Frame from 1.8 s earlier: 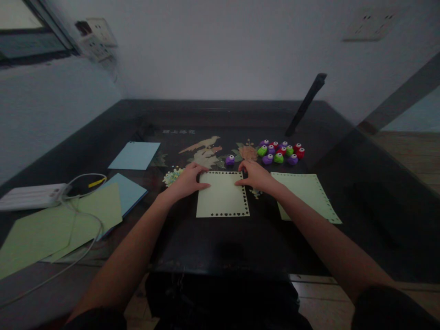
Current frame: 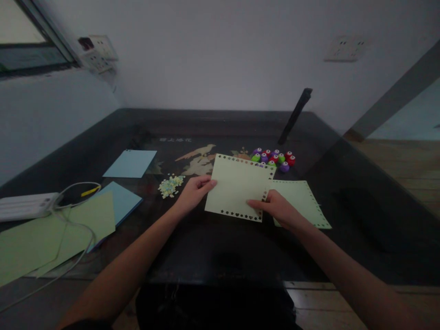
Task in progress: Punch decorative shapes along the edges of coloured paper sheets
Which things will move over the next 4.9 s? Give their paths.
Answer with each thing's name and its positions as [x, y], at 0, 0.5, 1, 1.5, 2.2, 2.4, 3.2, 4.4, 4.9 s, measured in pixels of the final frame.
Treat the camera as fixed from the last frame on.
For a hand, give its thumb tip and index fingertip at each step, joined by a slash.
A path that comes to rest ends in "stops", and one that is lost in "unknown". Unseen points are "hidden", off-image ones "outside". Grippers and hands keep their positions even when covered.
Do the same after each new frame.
light green paper sheet with punched edges: [239, 187] [280, 162] [287, 162] [288, 161] [286, 162] [288, 161] [288, 162] [280, 166] [280, 166]
small purple craft punch: hidden [223, 167] [236, 174] [240, 180] [242, 179] [242, 178] [247, 181] stops
left hand: [216, 182]/[220, 185] [228, 171]/[225, 163] [241, 178]/[241, 172] [239, 175]/[243, 173] [242, 176]/[243, 175] [243, 175]/[244, 175] [252, 185]/[251, 180] stops
right hand: [249, 202]/[244, 197] [274, 184]/[273, 174] [278, 186]/[275, 180] [279, 185]/[278, 181] [278, 185]/[278, 182] [279, 185]/[279, 181] [280, 187]/[279, 185] [275, 188]/[273, 185] [274, 189]/[272, 188]

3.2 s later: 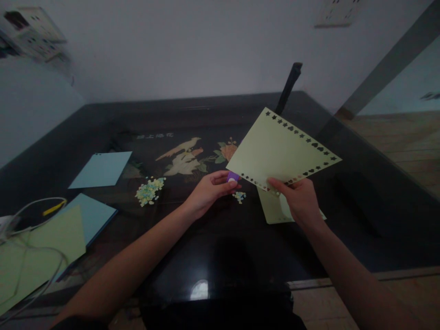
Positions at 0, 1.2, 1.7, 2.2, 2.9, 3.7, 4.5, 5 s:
light green paper sheet with punched edges: [276, 153] [268, 158] stops

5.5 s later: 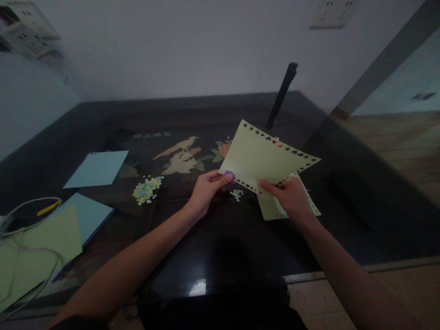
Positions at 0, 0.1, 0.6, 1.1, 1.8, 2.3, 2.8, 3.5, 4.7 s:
light green paper sheet with punched edges: [265, 159] [265, 158] [264, 160] [266, 160] [276, 175] [277, 181] [278, 180] [282, 175] [294, 171]
small purple craft punch: [230, 175] [230, 175] [229, 176] [230, 177] [238, 189] [239, 193] [240, 193] [241, 196] [233, 192]
left hand: [233, 176]/[234, 176] [233, 177]/[234, 177] [233, 177]/[234, 175] [234, 178]/[236, 176] [243, 188]/[245, 186] [244, 193]/[245, 192] [244, 194]/[245, 191] [247, 204]/[240, 185] [231, 200]/[238, 183]
right hand: [260, 183]/[259, 176] [260, 183]/[259, 176] [261, 183]/[260, 176] [261, 184]/[260, 177] [271, 198]/[270, 189] [270, 204]/[269, 197] [271, 203]/[269, 196] [275, 201]/[275, 193] [283, 200]/[282, 195]

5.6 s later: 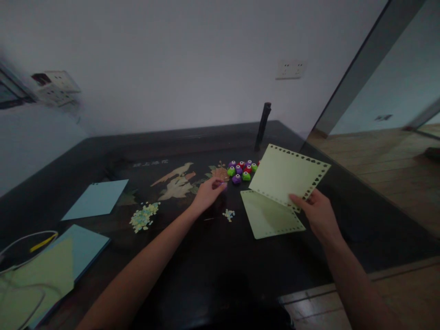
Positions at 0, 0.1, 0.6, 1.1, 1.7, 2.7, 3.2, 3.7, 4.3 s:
light green paper sheet with punched edges: [287, 177] [282, 178] [274, 187] [269, 193] [270, 199] [270, 210] stops
small purple craft punch: [223, 184] [224, 181] hidden hidden [230, 177] stops
left hand: [226, 186]/[225, 184] [226, 182]/[225, 182] [231, 174]/[229, 177] [234, 180]/[234, 180] [249, 206]/[243, 187] [250, 216]/[251, 198] [250, 217]/[252, 202] [273, 243]/[276, 228] [227, 279]/[227, 279]
right hand: [288, 196]/[291, 188] [288, 195]/[290, 186] [288, 197]/[288, 191] [287, 200]/[285, 193] [289, 200]/[289, 192] [288, 209]/[286, 199] [289, 208]/[287, 201] [275, 193]/[272, 188] [230, 269]/[239, 263]

